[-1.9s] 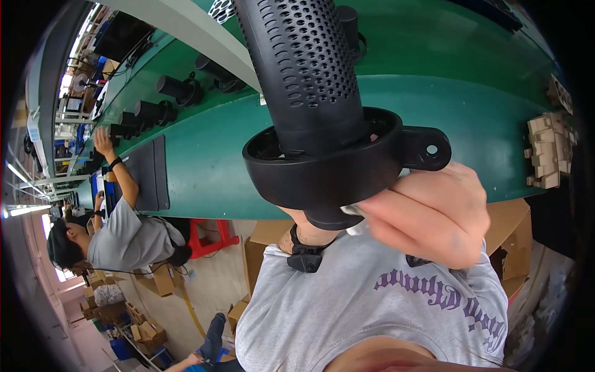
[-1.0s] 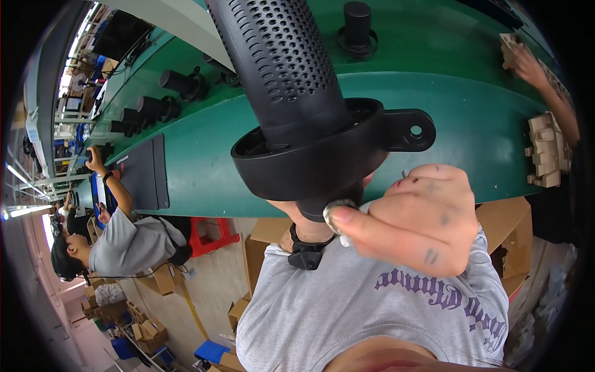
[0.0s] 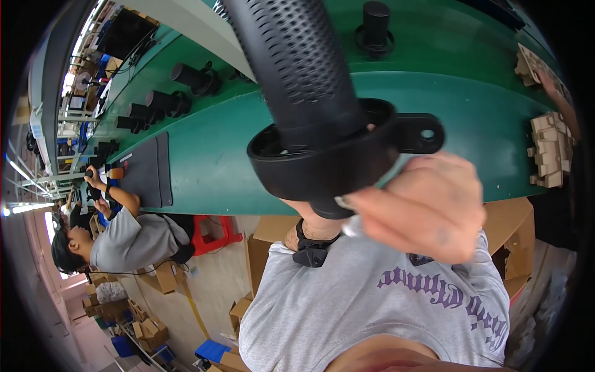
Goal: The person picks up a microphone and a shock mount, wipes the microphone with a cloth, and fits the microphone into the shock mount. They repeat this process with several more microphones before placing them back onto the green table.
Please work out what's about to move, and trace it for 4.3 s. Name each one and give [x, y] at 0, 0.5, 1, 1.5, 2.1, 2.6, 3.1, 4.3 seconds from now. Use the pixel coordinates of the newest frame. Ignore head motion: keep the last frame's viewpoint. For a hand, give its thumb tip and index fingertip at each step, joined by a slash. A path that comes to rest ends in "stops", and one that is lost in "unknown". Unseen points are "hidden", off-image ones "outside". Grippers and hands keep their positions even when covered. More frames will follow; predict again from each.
white wiping cloth: [351, 219] [290, 122] stops
black microphone with shock mount: [309, 98] [285, 81] [400, 106] [504, 114] stops
black microphone with shock mount: [375, 29] [375, 29] [375, 29] [375, 29] [377, 24] [370, 69] [494, 143] [532, 141]
black microphone with shock mount: hidden [319, 26] [319, 26] [319, 26] [319, 26] [345, 28] [427, 69] [460, 102]
left hand: [266, 152]/[336, 104] [255, 125]/[312, 80] [389, 150]/[363, 87] [375, 127]/[368, 105] [373, 111]/[375, 107] [337, 95]/[335, 84] [392, 123]/[340, 62] [411, 145]/[348, 65]
right hand: [373, 206]/[362, 201] [360, 109]/[355, 100] [431, 100]/[394, 58] [502, 98]/[525, 104] [369, 6]/outside [371, 23]/outside [481, 67]/[450, 15] [512, 109]/[474, 30]

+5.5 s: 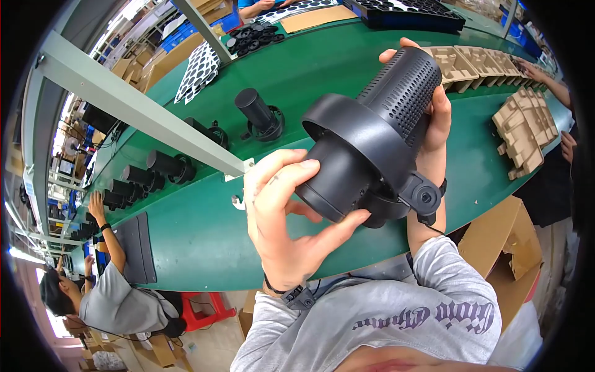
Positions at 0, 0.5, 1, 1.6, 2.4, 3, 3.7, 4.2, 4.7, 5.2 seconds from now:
black microphone with shock mount: [383, 210] hidden hidden hidden [405, 188] [396, 200] hidden hidden hidden [364, 177]
black microphone with shock mount: [370, 136] [377, 140] [383, 162] [388, 171] [372, 145] [371, 141] [363, 147] [386, 147] [393, 152] [395, 109]
left hand: [354, 208]/[308, 161] [353, 203]/[369, 218] [393, 238]/[397, 257] [397, 251]/[407, 264] [364, 209]/[391, 225] [366, 206]/[349, 190] [357, 215]/[279, 171] [355, 205]/[327, 172] [363, 216]/[342, 180] [334, 171]/[265, 130]
right hand: [443, 85]/[395, 41] [448, 94]/[398, 41] [451, 108]/[394, 49] [430, 110]/[373, 60] [432, 68]/[364, 62] [444, 68]/[369, 54] [443, 73]/[365, 54] [446, 66]/[375, 62] [433, 60]/[370, 70] [466, 69]/[426, 48]

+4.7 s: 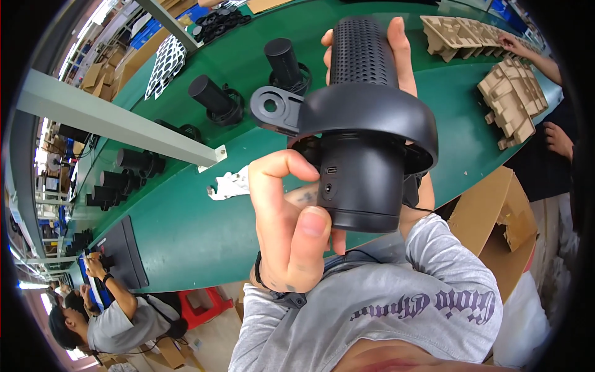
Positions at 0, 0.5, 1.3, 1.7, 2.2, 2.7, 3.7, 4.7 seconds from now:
black microphone with shock mount: hidden [336, 154] [379, 117] [383, 123] [387, 123] [379, 152] [318, 211] [342, 233]
black microphone with shock mount: [364, 126] [370, 78] [466, 27] [469, 28] [467, 33] [441, 84] [445, 100] hidden
left hand: [320, 208]/[301, 164] [281, 158]/[214, 118] [358, 190]/[333, 134] [360, 202]/[359, 155] [353, 198]/[389, 195] [358, 241]/[341, 208] [330, 283]/[303, 246] [331, 289]/[316, 262]
right hand: [404, 20]/[330, 37] [445, 31]/[397, 10] [460, 50]/[417, 28] [460, 52]/[418, 29] [455, 48]/[409, 25] [439, 33]/[402, 10] [449, 82]/[467, 66] [329, 251]/[318, 209]

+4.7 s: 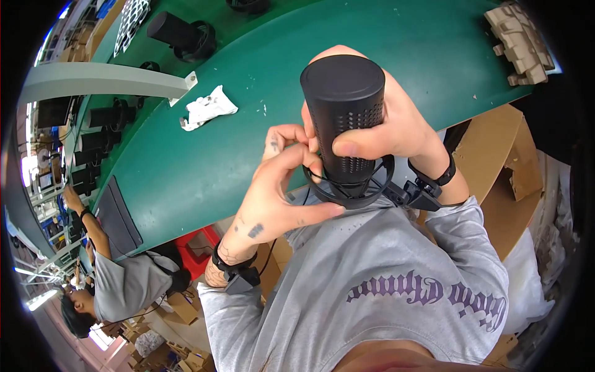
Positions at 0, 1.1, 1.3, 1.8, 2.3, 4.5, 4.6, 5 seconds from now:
black microphone with shock mount: [347, 130] [300, 121] [298, 123] [317, 127] [334, 161] hidden hidden hidden
left hand: [338, 211]/[317, 177] [334, 186]/[302, 133] [331, 188]/[298, 139] [340, 191]/[298, 139] [333, 198]/[273, 138] [259, 174]/[238, 156] [259, 173]/[239, 156] [258, 166]/[244, 152]
right hand: [332, 149]/[312, 92] [359, 174]/[349, 158] [350, 183]/[346, 178] [358, 174]/[358, 164] [416, 202]/[396, 64] [511, 62]/[523, 35] [502, 44]/[511, 13] unknown

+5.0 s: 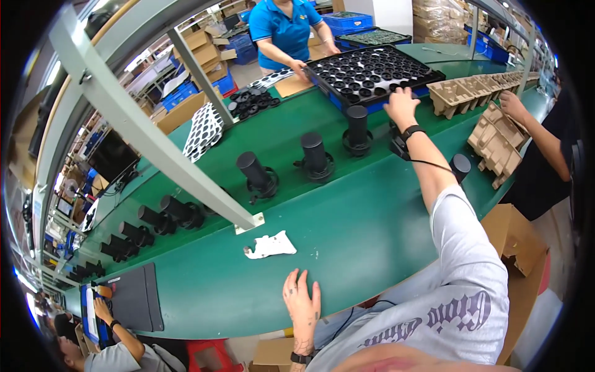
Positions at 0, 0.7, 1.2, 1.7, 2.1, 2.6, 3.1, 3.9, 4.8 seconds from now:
black microphone with shock mount: [400, 126] [400, 148] [387, 180] [396, 305] [408, 316] [421, 329] [407, 331] [385, 333] [400, 335]
black microphone with shock mount: [357, 130] [361, 132] [366, 145] [357, 286] [389, 285] [405, 279] [406, 280] [414, 283] [428, 277]
left hand: [315, 284]/[305, 273] [313, 288]/[304, 276] [306, 290]/[297, 278] [360, 299]/[334, 274] [381, 320]/[364, 299] [398, 324]/[422, 318] [420, 332]/[423, 328] [420, 336]/[429, 329] [430, 336]/[435, 328]
right hand: [391, 101]/[395, 89] [377, 129]/[352, 100] [385, 146]/[389, 114] [404, 243]/[384, 227] [415, 238]/[385, 229] [421, 233]/[383, 226] [421, 230]/[384, 226] [424, 241]/[387, 227] [434, 249]/[399, 224]

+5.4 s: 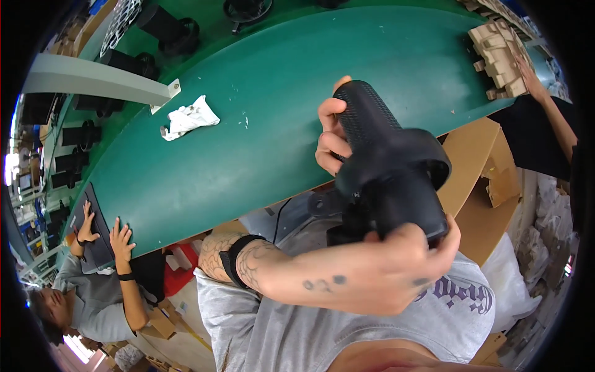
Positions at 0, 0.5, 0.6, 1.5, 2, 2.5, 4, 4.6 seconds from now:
black microphone with shock mount: [346, 226] [345, 150] [342, 147] [361, 149] [364, 157] [370, 165] [395, 160] [396, 150]
black microphone with shock mount: [389, 163] [330, 45] [338, 41] [367, 28] [357, 28] [356, 29] [412, 47] [420, 47]
left hand: [376, 236]/[384, 237] [350, 219]/[306, 153] [349, 209]/[296, 143] [346, 200]/[383, 198] [366, 214]/[401, 216] [374, 212]/[378, 203] [360, 157]/[379, 152] [368, 166]/[384, 160]
right hand: [385, 124]/[350, 113] [385, 66]/[353, 70] [391, 67]/[357, 68] [401, 63]/[367, 61] [396, 63]/[358, 60] [392, 65]/[354, 57] [429, 87]/[397, 65] [426, 86]/[399, 69]

